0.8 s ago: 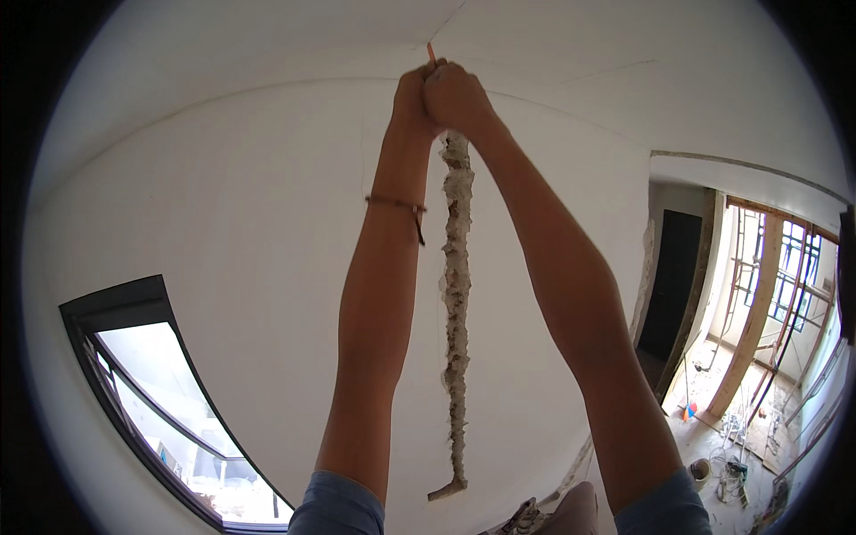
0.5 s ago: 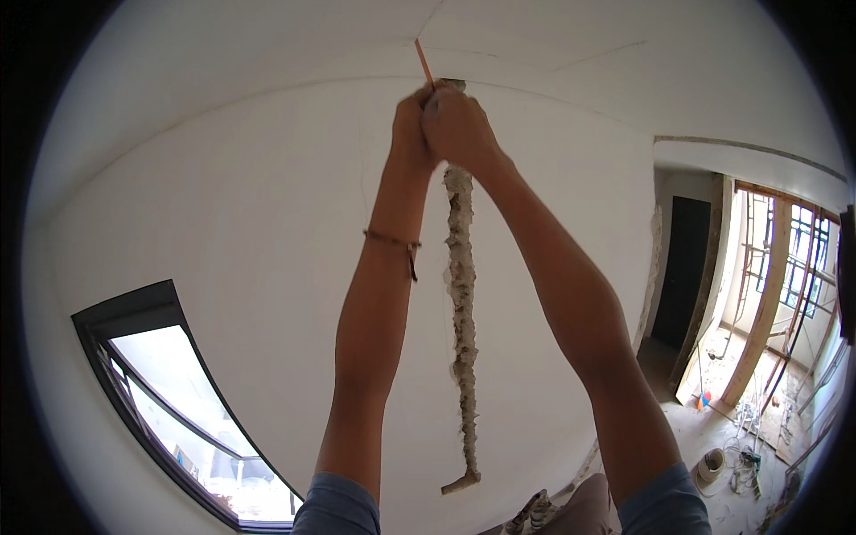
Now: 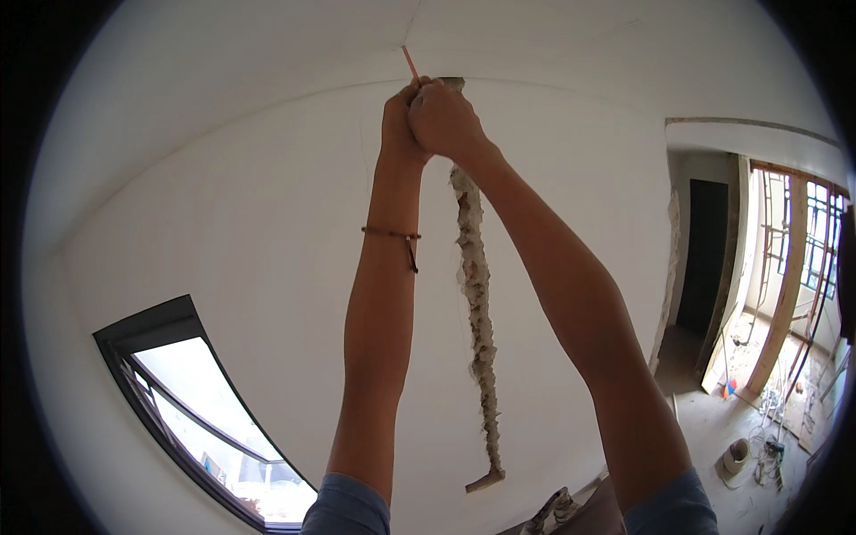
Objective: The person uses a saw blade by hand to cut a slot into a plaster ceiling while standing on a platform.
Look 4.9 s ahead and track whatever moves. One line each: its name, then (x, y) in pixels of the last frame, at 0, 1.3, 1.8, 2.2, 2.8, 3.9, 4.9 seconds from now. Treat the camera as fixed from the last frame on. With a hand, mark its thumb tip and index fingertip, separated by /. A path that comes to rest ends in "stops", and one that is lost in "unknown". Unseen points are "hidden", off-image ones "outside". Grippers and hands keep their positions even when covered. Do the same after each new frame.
orange saw blade: (417, 80) (473, 426) (536, 464) (510, 236) (438, 140) (438, 126) (429, 141)
left hand: (414, 80)/(429, 82) (475, 449)/(473, 443) outside outside outside outside outside
right hand: (419, 102)/(426, 106) (473, 388)/(469, 377) (519, 437)/(513, 441) (451, 141)/(455, 153) (403, 55)/(411, 64) (405, 57)/(412, 63) (394, 56)/(406, 60)

